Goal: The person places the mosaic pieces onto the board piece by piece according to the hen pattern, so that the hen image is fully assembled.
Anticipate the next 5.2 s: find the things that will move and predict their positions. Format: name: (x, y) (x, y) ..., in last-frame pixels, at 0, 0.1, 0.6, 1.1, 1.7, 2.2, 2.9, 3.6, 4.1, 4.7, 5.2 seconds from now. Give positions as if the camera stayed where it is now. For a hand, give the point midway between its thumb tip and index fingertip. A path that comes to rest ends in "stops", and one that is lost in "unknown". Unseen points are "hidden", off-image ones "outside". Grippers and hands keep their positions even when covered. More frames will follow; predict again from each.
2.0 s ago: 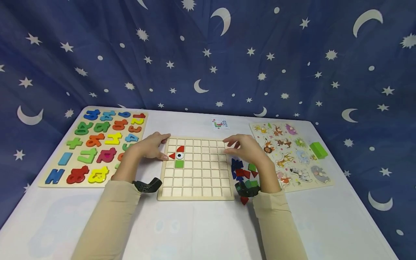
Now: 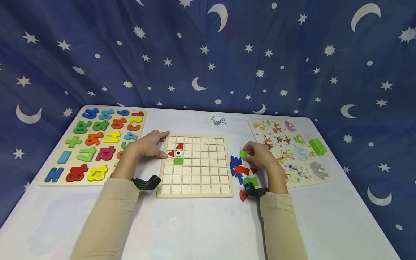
light green square tile: (244, 154) (244, 153) (242, 151) (206, 149) (178, 167) stops
right hand: (243, 156) (243, 155) (242, 153) (206, 149) (180, 166) (179, 167) (179, 170) (179, 170) (179, 170) (233, 165) (247, 180)

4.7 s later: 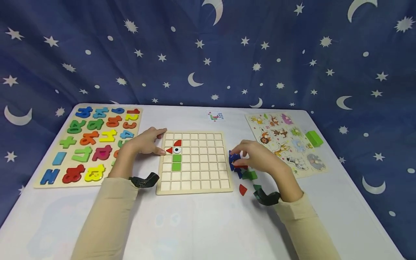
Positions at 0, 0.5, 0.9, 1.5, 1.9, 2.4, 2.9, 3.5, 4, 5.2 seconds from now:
dark green quarter-circle tile: (246, 176) (246, 176) (246, 176) (245, 175) (243, 175) (219, 167) (188, 167) (177, 173) stops
right hand: (231, 161) (246, 175) (245, 175) (244, 177) (242, 176) (215, 169) (184, 168) (176, 174) stops

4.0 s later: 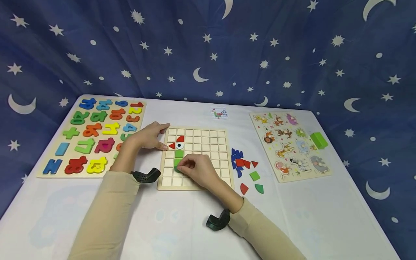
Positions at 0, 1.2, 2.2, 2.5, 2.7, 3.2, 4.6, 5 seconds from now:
light green square tile: (255, 176) (255, 176) (255, 176) (255, 176) (255, 175) (255, 174) (189, 170) (188, 172)
right hand: (177, 168) (178, 170) (220, 159) (244, 170) (250, 176) (252, 177) (188, 168) (187, 169)

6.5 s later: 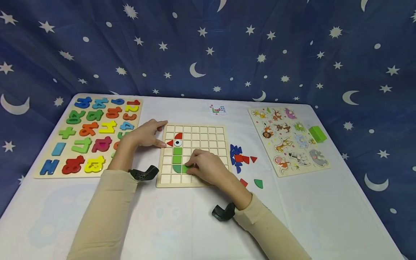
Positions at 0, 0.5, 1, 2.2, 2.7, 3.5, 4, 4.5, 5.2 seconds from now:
dark green quarter-circle tile: (259, 183) (259, 183) (259, 183) (257, 180) (246, 164) (200, 158) (193, 164) (195, 168) (195, 168)
right hand: (185, 169) (185, 167) (227, 152) (252, 184) (240, 168) (198, 160) (193, 164) stops

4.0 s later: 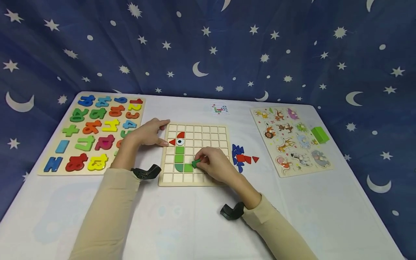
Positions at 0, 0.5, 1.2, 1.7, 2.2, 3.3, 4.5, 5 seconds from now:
red triangle tile: (255, 159) (255, 159) (255, 159) (255, 159) hidden (253, 151) (242, 144) (207, 157)
right hand: (196, 163) (197, 167) (195, 166) (195, 167) (215, 155) (251, 154) (241, 145) (207, 156)

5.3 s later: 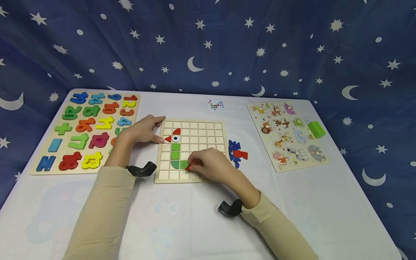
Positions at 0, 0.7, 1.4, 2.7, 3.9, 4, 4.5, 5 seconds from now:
red triangle tile: (188, 168) (183, 175) stops
red quarter-circle tile: hidden (242, 178) (242, 178) (242, 178) (242, 180) (242, 180) (244, 168) (243, 164)
right hand: (188, 167) (183, 174) (183, 175) (183, 175) (238, 164) (238, 163) (246, 161) (245, 168)

